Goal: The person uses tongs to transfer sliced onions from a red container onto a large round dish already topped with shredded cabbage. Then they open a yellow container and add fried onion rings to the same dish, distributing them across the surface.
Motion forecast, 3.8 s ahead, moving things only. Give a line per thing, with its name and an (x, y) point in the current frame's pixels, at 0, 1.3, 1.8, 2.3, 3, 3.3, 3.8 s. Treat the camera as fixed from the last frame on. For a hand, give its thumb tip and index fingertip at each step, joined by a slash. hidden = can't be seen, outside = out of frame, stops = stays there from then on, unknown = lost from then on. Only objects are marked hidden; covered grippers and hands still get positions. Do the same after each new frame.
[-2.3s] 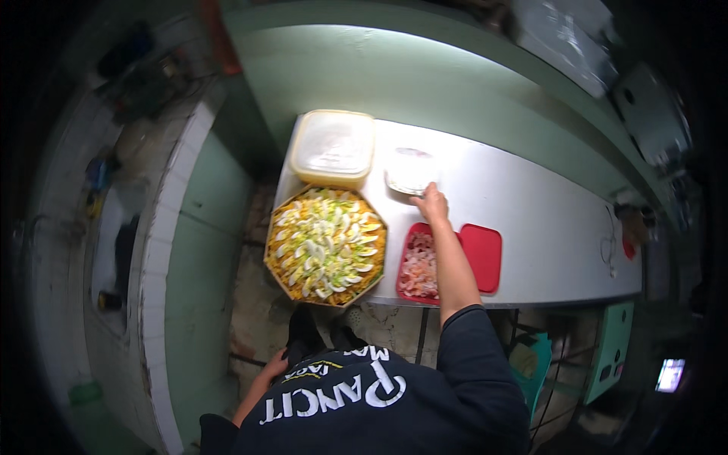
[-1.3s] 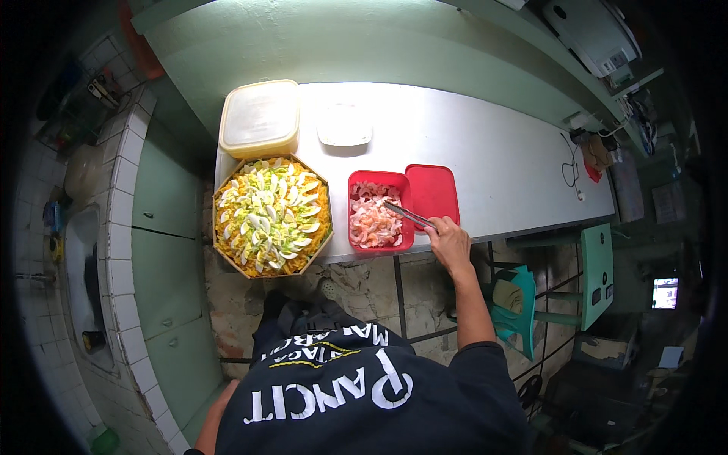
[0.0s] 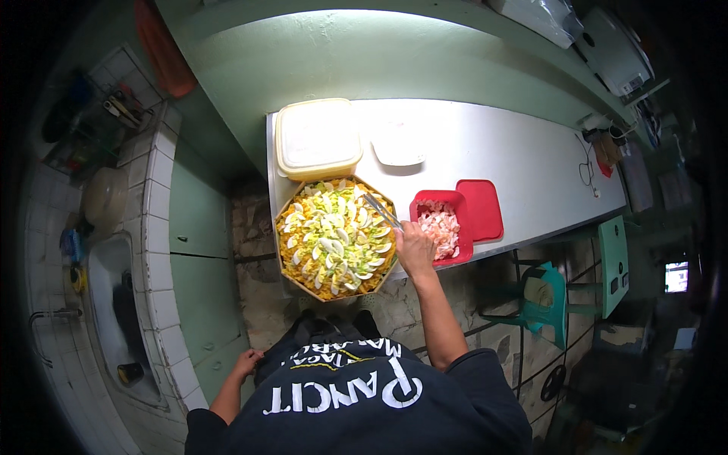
metal tongs: (383, 212) (437, 219) (334, 218) (471, 234) (408, 254) (409, 252) (467, 241)
left hand: (260, 354)/(261, 355) (248, 328)/(250, 326) unknown
right hand: (398, 231)/(403, 227) (449, 240)/(454, 235) (349, 235)/(356, 231) (478, 250)/(483, 251) (426, 274)/(427, 273) (423, 271)/(427, 267) (477, 260)/(482, 263)

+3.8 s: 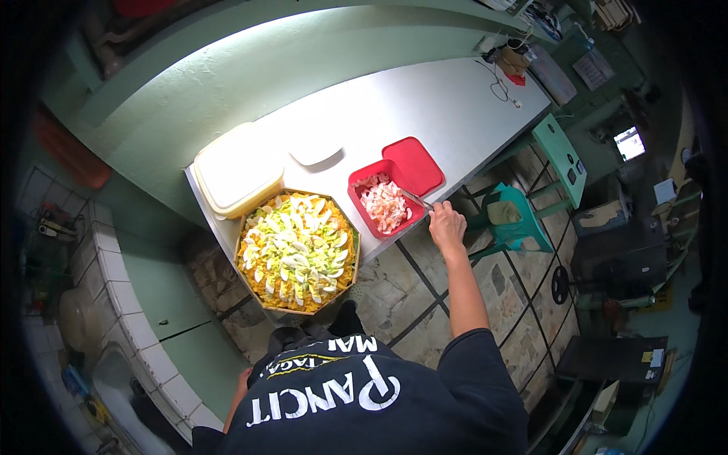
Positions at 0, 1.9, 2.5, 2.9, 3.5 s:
metal tongs: (414, 199) (399, 207) (364, 221) (290, 268) (412, 216)
right hand: (431, 211)/(437, 212) (413, 218)/(419, 218) (386, 233)/(386, 228) (317, 273)/(318, 268) (429, 224)/(432, 225)

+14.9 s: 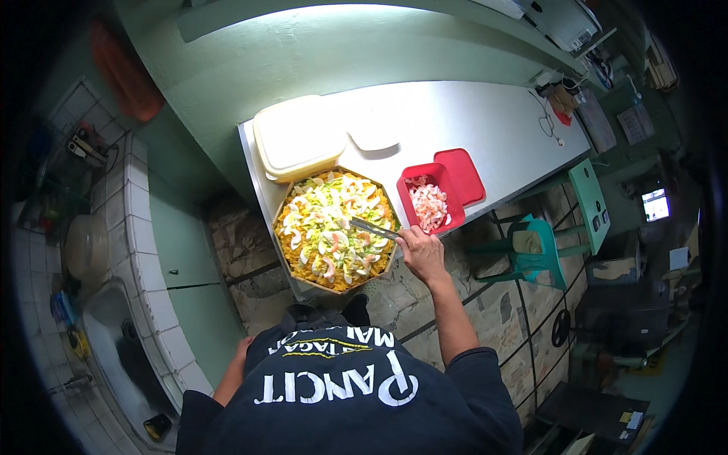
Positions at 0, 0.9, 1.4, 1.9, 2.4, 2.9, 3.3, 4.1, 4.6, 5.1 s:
metal tongs: (377, 230) (459, 204) (358, 195) (472, 162) (445, 158) (429, 159) (440, 156) (456, 164) (463, 163) (462, 159)
red plastic lid with printed label: (460, 176) (460, 176) (460, 176) (460, 176) (460, 176) (466, 174) (473, 172) (433, 197) stops
right hand: (401, 239)/(402, 235) (471, 214)/(474, 214) (379, 204)/(381, 203) (481, 188)/(475, 190) (446, 179)/(451, 178) (440, 176)/(445, 177) (452, 171)/(456, 173) (448, 186)/(447, 190) (461, 181)/(457, 186) (472, 178)/(453, 186)

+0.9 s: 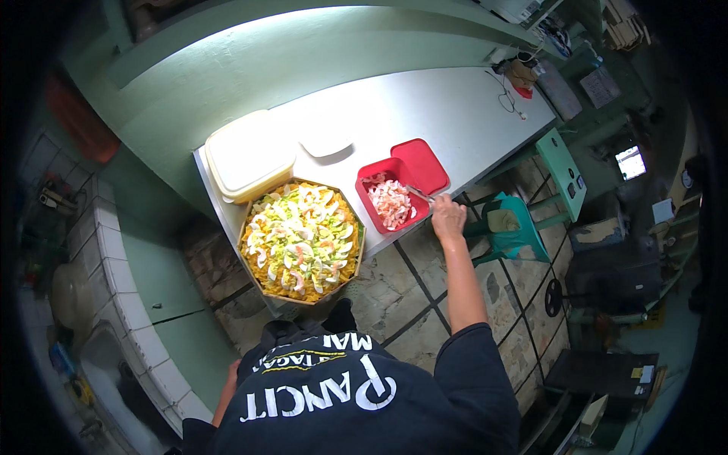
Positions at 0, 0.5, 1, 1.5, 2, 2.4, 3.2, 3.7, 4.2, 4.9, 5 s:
metal tongs: (422, 196) (316, 203) (426, 152) (403, 151) (387, 155) (398, 150) (414, 155) (421, 153) (417, 150) (331, 166) (326, 148)
red plastic lid with printed label: (421, 166) (421, 166) (421, 166) (421, 166) (426, 164) (432, 160) (394, 193) stops
translucent yellow container lid: (250, 151) (250, 151) (250, 151) (250, 151) (250, 151) (250, 151) (250, 151) (250, 151) (248, 152) (229, 109) (223, 106)
left hand: (245, 354)/(249, 354) (248, 358)/(253, 357) (252, 368)/(256, 367) (292, 391)/(295, 390) (314, 391)/(316, 387) (309, 387)/(311, 383) (368, 223)/(368, 201) (365, 186)/(341, 160) (236, 203)/(238, 181) (208, 103)/(212, 100) (194, 108)/(192, 97)
right hand: (435, 204)/(439, 203) (338, 209)/(340, 208) (439, 177)/(434, 179) (408, 171)/(413, 170) (400, 169)/(406, 170) (411, 163)/(416, 164) (410, 179)/(409, 183) (422, 171)/(419, 177) (429, 167)/(411, 178) (355, 189)/(357, 188) (348, 171)/(353, 170)

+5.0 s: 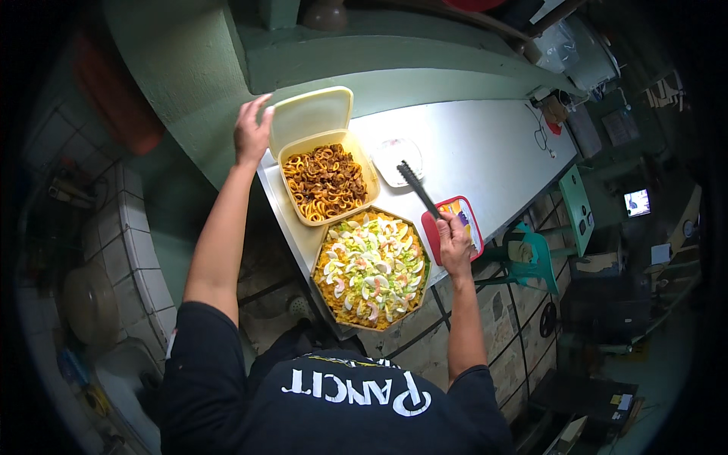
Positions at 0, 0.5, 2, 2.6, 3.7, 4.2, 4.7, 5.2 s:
metal tongs: (421, 191) (439, 212) (401, 229) (380, 177) (384, 203) (377, 250) (349, 202) (381, 257)
left hand: (270, 109)/(269, 96) (250, 311)/(244, 303) (249, 351)/(249, 350) (250, 344)/(251, 341) (244, 337)/(245, 334) (246, 338)/(246, 335) (244, 344)/(245, 342) (246, 344)/(246, 342)
right hand: (443, 220)/(442, 216) (453, 240)/(451, 238) (423, 230)/(429, 230) (401, 188)/(407, 191) (409, 211)/(410, 213) (405, 258)/(406, 259) (366, 201)/(374, 202) (413, 261)/(413, 263)

